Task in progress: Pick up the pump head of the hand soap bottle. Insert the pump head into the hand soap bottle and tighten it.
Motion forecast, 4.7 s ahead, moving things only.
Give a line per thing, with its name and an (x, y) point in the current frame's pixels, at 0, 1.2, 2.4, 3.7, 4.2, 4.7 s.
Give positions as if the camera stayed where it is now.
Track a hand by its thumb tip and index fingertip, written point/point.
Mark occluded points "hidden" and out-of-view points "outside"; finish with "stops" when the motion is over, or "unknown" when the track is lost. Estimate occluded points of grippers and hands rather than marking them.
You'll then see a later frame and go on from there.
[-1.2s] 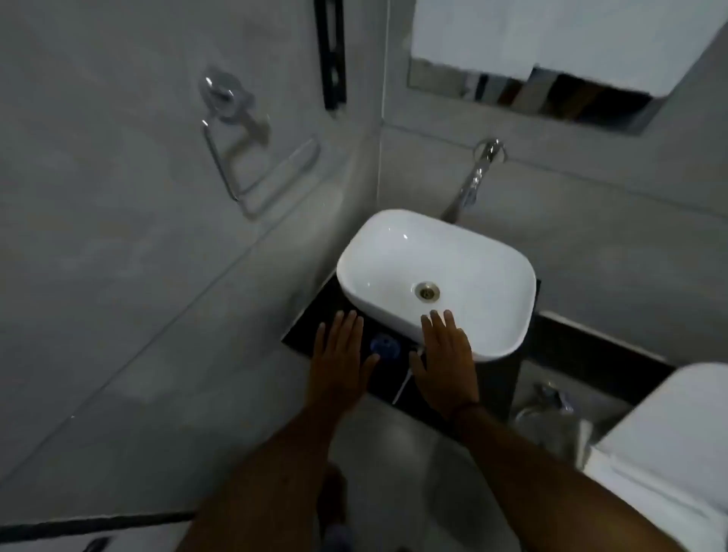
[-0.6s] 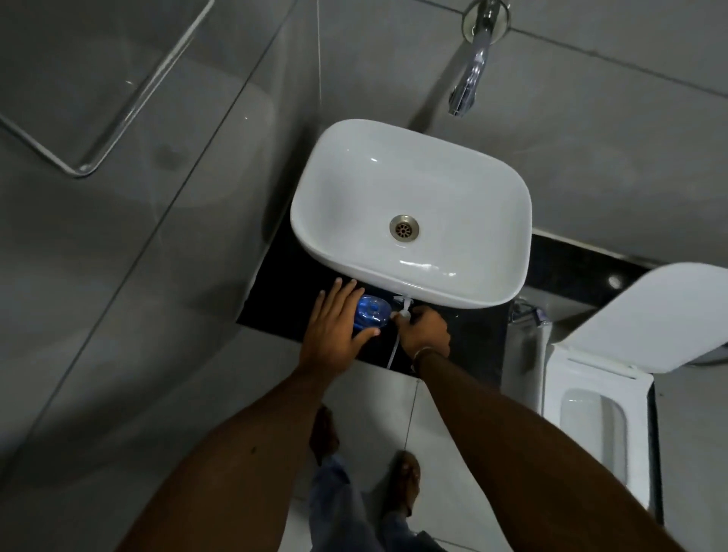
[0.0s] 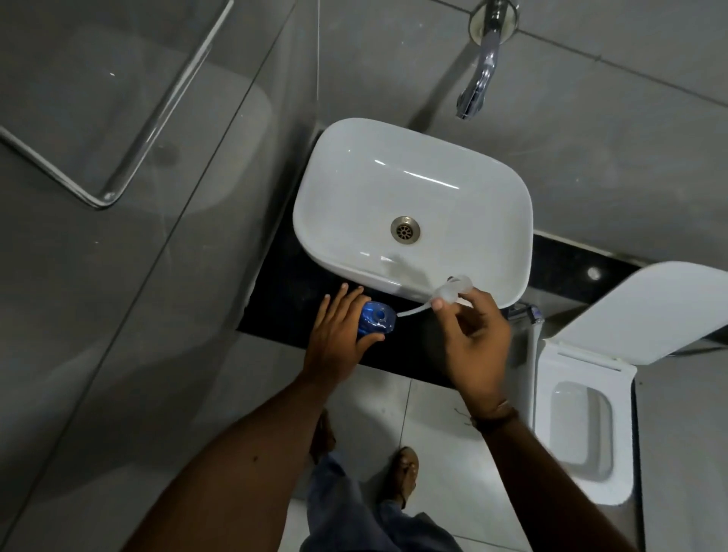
white soap pump head with tube: (450, 291) (383, 315) stops
right hand: (438, 302)/(444, 287) (362, 342)/(385, 318) (361, 325)/(375, 310) (365, 321)/(385, 309) (372, 336)/(379, 305) (390, 343)/(392, 308)

